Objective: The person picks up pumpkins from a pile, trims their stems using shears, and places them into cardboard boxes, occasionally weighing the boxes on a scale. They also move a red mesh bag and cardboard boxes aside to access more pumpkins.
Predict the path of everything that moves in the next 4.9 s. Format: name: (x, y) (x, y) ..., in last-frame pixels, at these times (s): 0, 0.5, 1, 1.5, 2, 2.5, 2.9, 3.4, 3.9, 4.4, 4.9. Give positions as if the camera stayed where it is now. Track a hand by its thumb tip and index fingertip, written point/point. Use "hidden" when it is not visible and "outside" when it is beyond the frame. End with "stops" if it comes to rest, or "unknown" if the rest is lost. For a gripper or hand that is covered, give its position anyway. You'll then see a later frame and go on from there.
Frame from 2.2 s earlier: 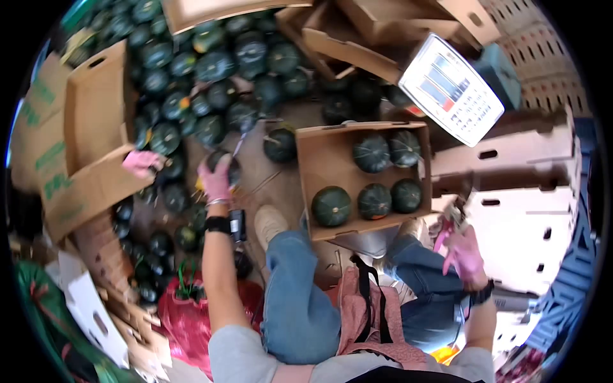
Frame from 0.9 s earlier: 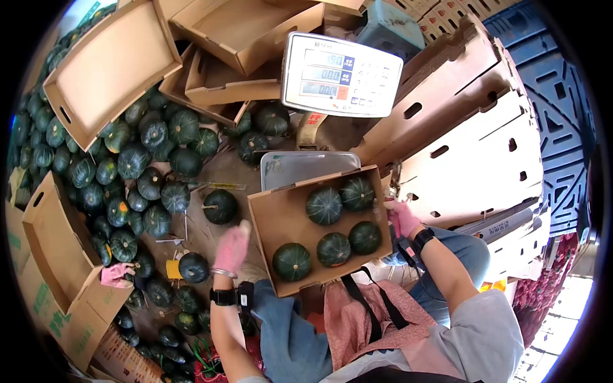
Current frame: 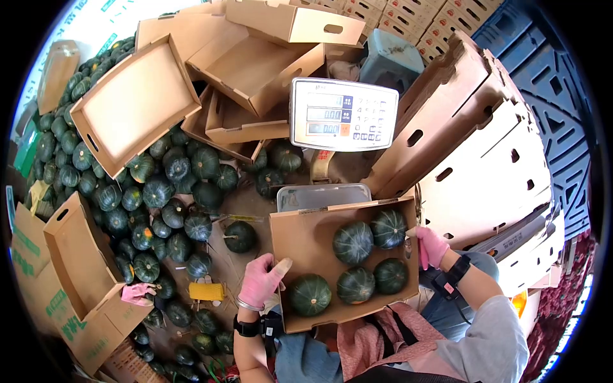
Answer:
cardboard box of pumpkins: (345, 260) (344, 252) (338, 242) stops
pink-handled shears: (414, 230) (409, 243) (404, 254) (374, 298) (348, 321) (326, 317) (331, 320) (353, 318) (335, 324) (311, 330) (298, 333)
dark green pumpkin: hidden (190, 368) (190, 368) (190, 368) (183, 368) (177, 356) (162, 336) (183, 315) (176, 357) (174, 340) (174, 340)
left hand: (286, 258)/(281, 266) (293, 295)/(277, 288) (233, 330)/(221, 323) (235, 353)/(217, 356) (177, 366)/(186, 373) (170, 353)/(171, 364) (160, 349)/(149, 340) (182, 327)/(169, 332) (170, 355)/(170, 369) (179, 366)/(174, 379) outside
right hand: (409, 227)/(406, 238) (396, 239)/(390, 248) (398, 263)/(398, 264) (378, 311)/(368, 304) (352, 325)/(344, 320) (322, 331)/(328, 322) (328, 335)/(333, 325) (347, 329)/(346, 317) (331, 338)/(332, 323) (311, 341)/(310, 330) (300, 344)/(300, 335)

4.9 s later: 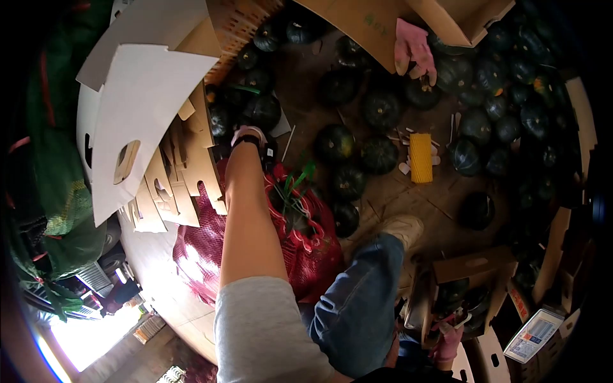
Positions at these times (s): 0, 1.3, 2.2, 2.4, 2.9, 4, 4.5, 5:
pink-handled shears: (456, 320) (433, 376) (442, 362) (437, 374) (439, 370) (432, 359) (457, 195) (435, 174)
dark green ribbed pumpkin: hidden outside outside outside outside outside (448, 129) (437, 62)
left hand: (261, 144)/(251, 141) outside outside outside outside unknown
right hand: (443, 321)/(445, 315) outside outside outside outside outside (479, 209)/(455, 217) (453, 165)/(431, 170)

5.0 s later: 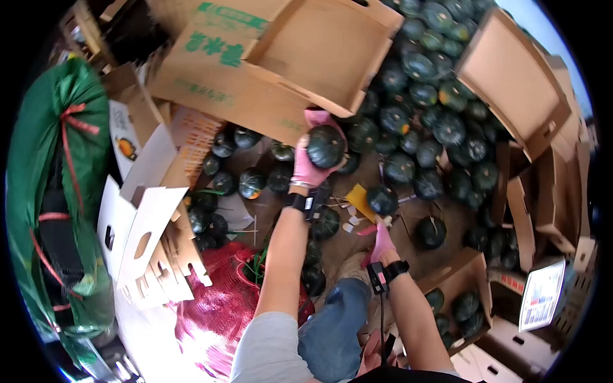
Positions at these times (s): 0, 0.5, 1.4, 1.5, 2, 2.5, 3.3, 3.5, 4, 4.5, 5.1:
pink-handled shears: (379, 224) hidden hidden hidden (392, 233) stops
loose pink glove: (321, 119) (414, 218) (452, 314) (450, 313) (479, 324) (454, 291) (408, 274) (404, 244) (326, 223) (268, 206) (268, 206)
dark green ribbed pumpkin: (325, 146) (366, 265) outside (420, 381) outside outside (451, 314) (402, 361) (345, 354) (459, 329) (461, 276)
left hand: (303, 133)/(326, 128) (330, 283)/(386, 253) unknown
right hand: (379, 214)/(364, 224) (394, 274)/(400, 239) unknown

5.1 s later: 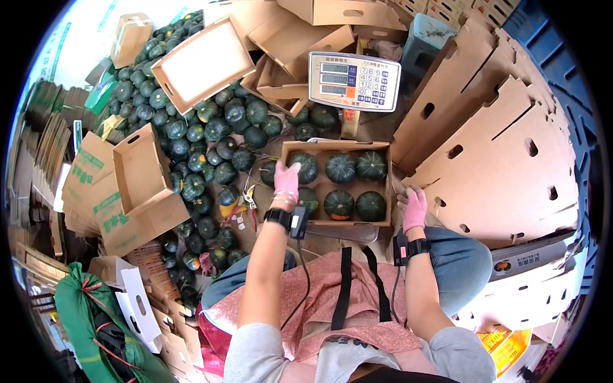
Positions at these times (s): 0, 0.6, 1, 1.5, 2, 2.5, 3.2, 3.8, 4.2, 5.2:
green striped pumpkin: (340, 168) (340, 168) (340, 168) (340, 168) (340, 168) (334, 170) (329, 182) (170, 248) (201, 216) (207, 215)
green pumpkin with yellow spot: (270, 172) (270, 172) (270, 172) (270, 172) (270, 172) (270, 172) (270, 172) (270, 172) (270, 172) (251, 176)
left hand: (294, 161)/(287, 157) (255, 221)/(246, 212) (270, 215)/(246, 206) (288, 223)/(287, 217) (251, 222)/(247, 212) (265, 255)/(262, 235) (291, 266)/(280, 234) (162, 249)/(158, 230) (187, 205)/(188, 210) (209, 174)/(218, 164)
right hand: (409, 186)/(408, 181) (431, 201)/(446, 199) (405, 202)/(408, 203) (384, 216)/(387, 218) (364, 191)/(382, 177) (321, 184)/(318, 155) (301, 205)/(306, 168) (236, 269)/(231, 253) (249, 217)/(249, 208) (223, 187)/(225, 179)

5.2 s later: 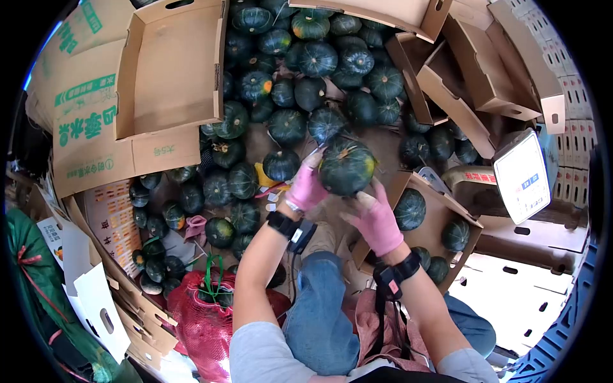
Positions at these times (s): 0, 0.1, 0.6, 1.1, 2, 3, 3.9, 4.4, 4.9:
green pumpkin with yellow spot: (347, 168) (327, 172) (321, 176) (327, 177) (459, 325) (503, 359) outside outside (401, 382)
left hand: (323, 152)/(341, 141) (302, 154)/(316, 142) (264, 177)/(273, 160) (265, 182)/(277, 169) unknown
right hand: (351, 204)/(354, 185) (333, 198)/(335, 170) (325, 182)/(303, 172) (335, 176)/(305, 169) unknown

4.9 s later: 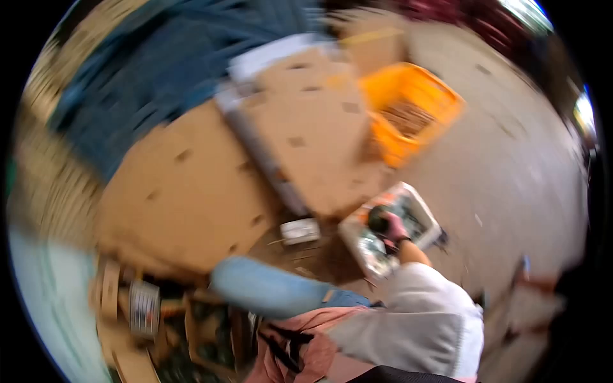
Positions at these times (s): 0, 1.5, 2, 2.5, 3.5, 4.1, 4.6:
green pumpkin with yellow spot: (380, 220) outside hidden hidden hidden hidden hidden
left hand: outside outside (525, 366)/(521, 365) (457, 295)/(454, 292) (432, 381)/(438, 373) (434, 382)/outside outside
right hand: (369, 233)/(370, 220) outside outside outside outside outside outside

